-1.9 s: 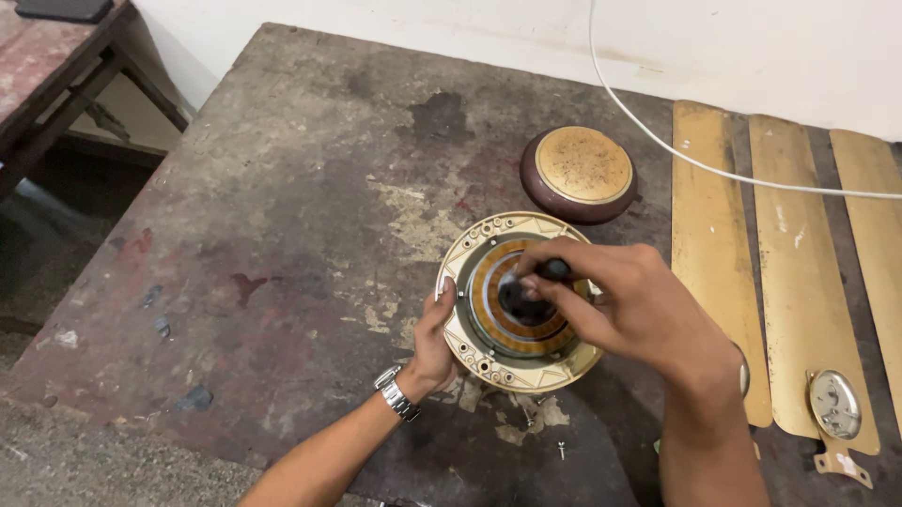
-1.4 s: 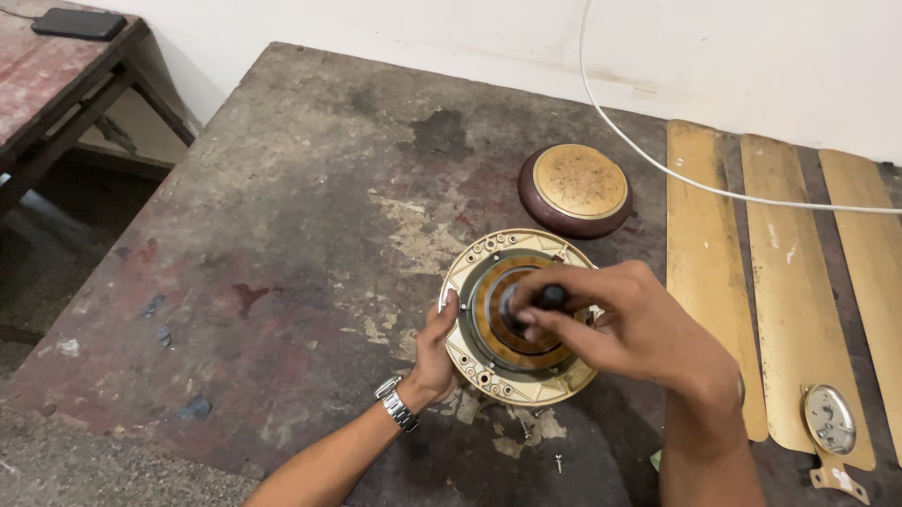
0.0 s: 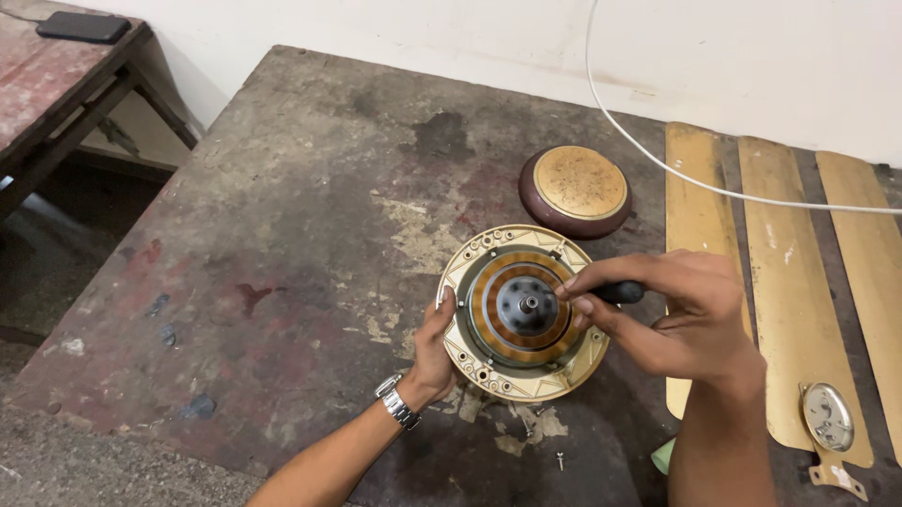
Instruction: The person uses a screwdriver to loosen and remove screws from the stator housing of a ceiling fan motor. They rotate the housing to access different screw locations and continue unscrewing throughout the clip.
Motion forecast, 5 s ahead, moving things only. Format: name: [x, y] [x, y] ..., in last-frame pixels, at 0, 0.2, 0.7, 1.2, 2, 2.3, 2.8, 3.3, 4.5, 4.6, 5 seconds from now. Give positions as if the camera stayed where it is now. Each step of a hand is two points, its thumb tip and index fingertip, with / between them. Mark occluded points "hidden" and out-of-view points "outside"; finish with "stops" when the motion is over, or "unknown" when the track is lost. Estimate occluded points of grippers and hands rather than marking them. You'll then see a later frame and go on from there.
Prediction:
round cream ceiling fan motor with copper coils: [526, 311] [524, 311] [517, 309] [521, 309] [521, 309] [522, 309] [521, 309] [522, 311] [512, 363] [511, 363] [518, 339]
black-handled screwdriver: [603, 293] [610, 289] [603, 238] [600, 253] [631, 277] [609, 279] [605, 278] [612, 273] [664, 309] [662, 306] [639, 275]
left hand: [446, 291]/[477, 279] [444, 292]/[476, 278] [436, 288]/[471, 276] [440, 288]/[476, 280] [440, 287]/[474, 275] [441, 288]/[476, 276] [439, 287]/[475, 276] [440, 288]/[476, 277] [416, 362]/[458, 335] [417, 361]/[459, 336] [433, 325]/[469, 312]
right hand: [585, 300]/[581, 281] [587, 293]/[588, 274] [596, 245]/[594, 235] [590, 261]/[588, 247] [598, 291]/[611, 242] [580, 296]/[592, 247] [578, 292]/[587, 247] [581, 282]/[585, 246] [637, 312]/[628, 267] [634, 310]/[626, 264] [620, 268]/[620, 237]

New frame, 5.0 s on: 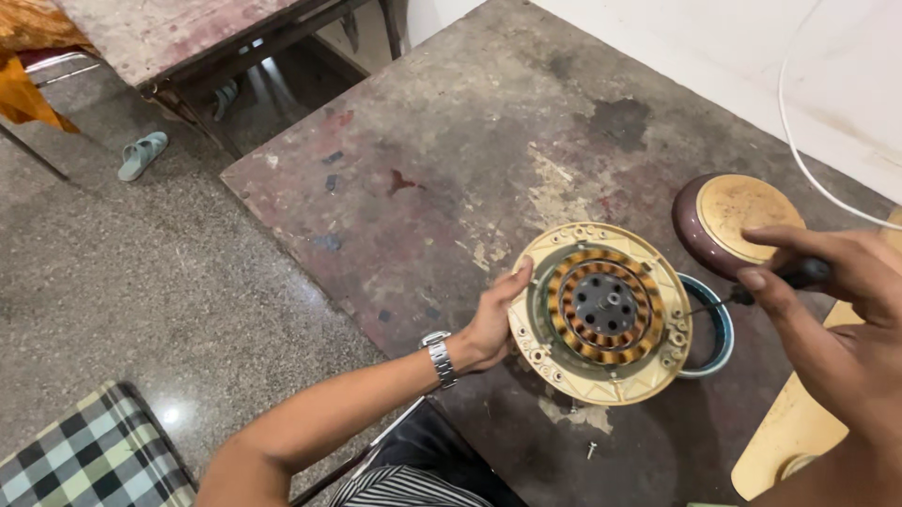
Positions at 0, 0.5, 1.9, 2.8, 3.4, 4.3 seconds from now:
round cream ceiling fan motor with copper coils: [600, 311] [607, 306] [611, 291] [610, 293] [612, 294] [606, 311]
black-handled screwdriver: [768, 286] [767, 258] [660, 266] [668, 279] [665, 279] [746, 279]
left hand: [530, 261]/[565, 270] [549, 250]/[579, 257] stops
right hand: [749, 273]/[765, 241] [740, 245]/[763, 210] [632, 279]/[634, 247] [644, 290]/[642, 264] [645, 290]/[649, 261] [715, 271]/[736, 247]

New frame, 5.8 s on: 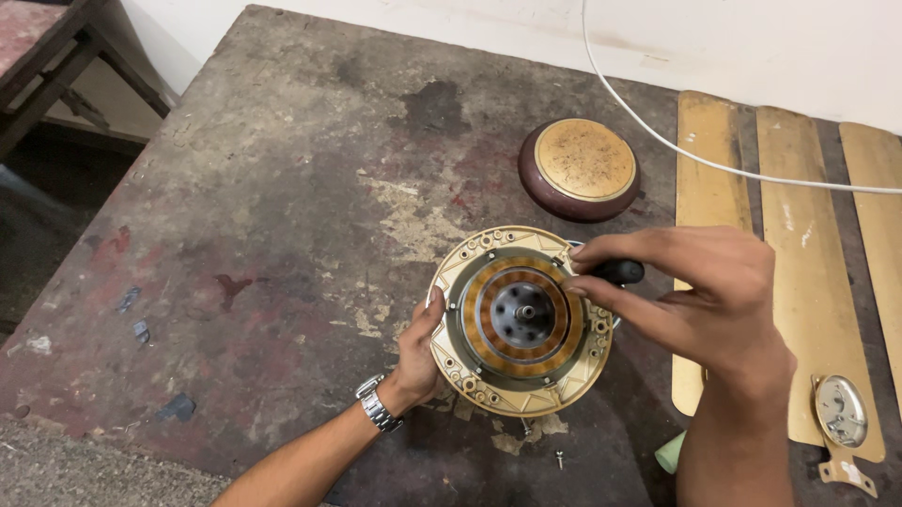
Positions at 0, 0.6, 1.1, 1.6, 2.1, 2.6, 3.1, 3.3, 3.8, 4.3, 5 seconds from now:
black-handled screwdriver: [606, 275] [605, 262] [600, 262] [596, 262] [589, 260] [589, 242] [581, 238] [588, 237] [606, 235] [583, 247] [552, 289]
right hand: [575, 278]/[588, 249] [567, 257]/[599, 239] [562, 252]/[594, 241] [553, 246]/[587, 237] [551, 244]/[582, 239] [555, 228]/[580, 223] [551, 223]/[579, 216] [559, 215]/[590, 214] [580, 203]/[600, 196] [567, 226]/[573, 204] [534, 306]/[524, 273]

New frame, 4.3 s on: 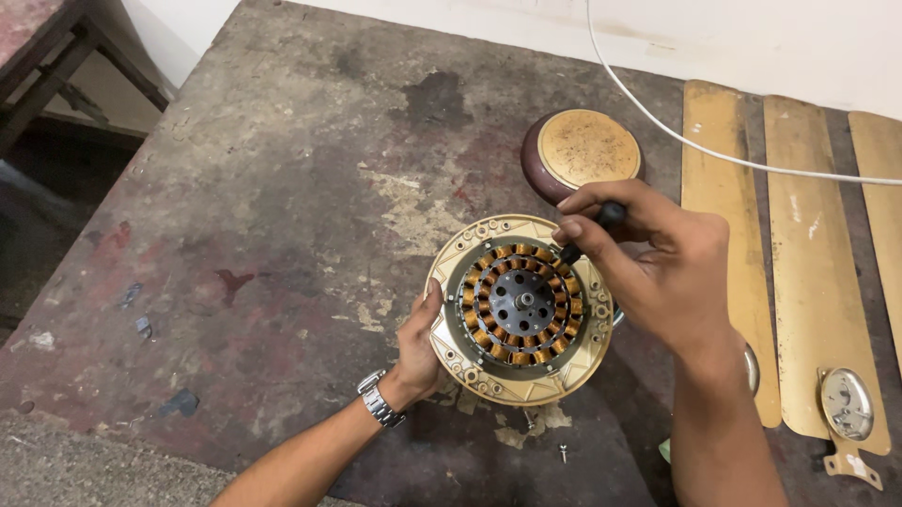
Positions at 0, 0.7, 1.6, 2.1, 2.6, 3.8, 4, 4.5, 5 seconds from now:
black-handled screwdriver: [585, 239] [554, 281] [549, 268] [551, 301] [572, 293] [648, 254] [648, 256] [636, 265] [624, 267]
right hand: [569, 218]/[574, 195] [536, 299]/[526, 266] [529, 283]/[531, 251] [526, 313]/[523, 284] [542, 314]/[538, 282] [653, 250]/[642, 213] [658, 252]/[642, 209] [645, 262]/[625, 222] [626, 266]/[611, 227]

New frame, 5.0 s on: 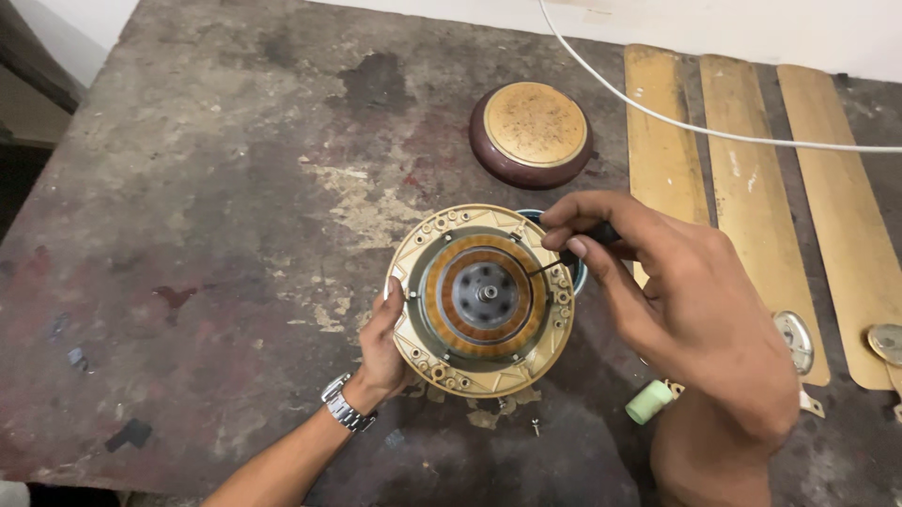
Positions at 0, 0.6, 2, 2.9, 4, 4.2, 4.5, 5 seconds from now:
black-handled screwdriver: [578, 251] [575, 251] [571, 254] [609, 239] [590, 241] [579, 251] [548, 273] [519, 276]
right hand: [579, 249]/[561, 209] [566, 249]/[552, 212] [563, 251]/[547, 221] [580, 242]/[578, 199] [564, 250]/[553, 207] [551, 263]/[539, 221] [528, 286]/[513, 241] [509, 282]/[488, 244]

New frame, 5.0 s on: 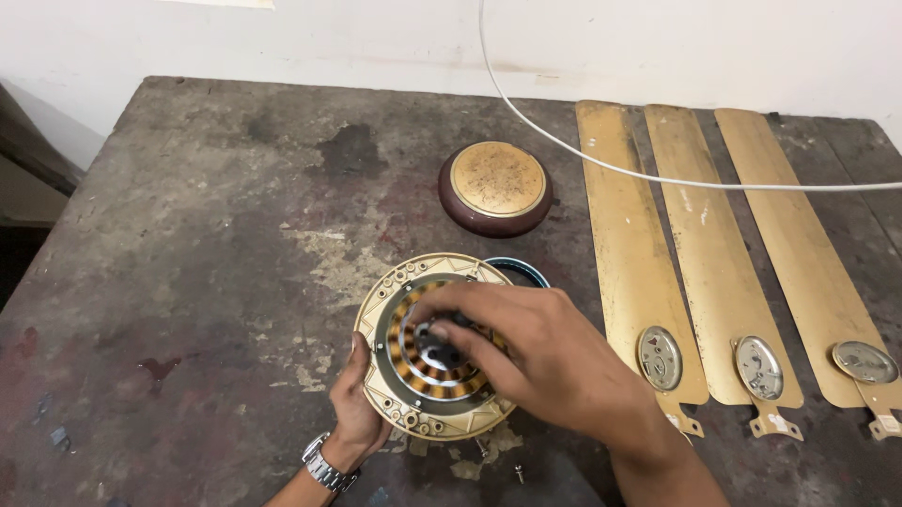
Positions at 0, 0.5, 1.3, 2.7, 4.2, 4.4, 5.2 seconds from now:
round cream ceiling fan motor with copper coils: [441, 345] [441, 345] [439, 348] [456, 358] [478, 363] [477, 368] [463, 342]
black-handled screwdriver: [451, 330] [452, 334] [433, 334] hidden hidden [510, 349] [651, 313]
left hand: [355, 337]/[397, 320] [358, 335]/[404, 320] [357, 338]/[403, 324] [366, 346]/[410, 333] [403, 333]/[443, 318] [402, 340]/[442, 324] [378, 334]/[416, 313]
right hand: [442, 335]/[422, 303] [441, 346]/[425, 316] [420, 344]/[403, 317] [438, 354]/[429, 335] [469, 368]/[454, 336] [485, 369]/[474, 338] [627, 289]/[612, 275]

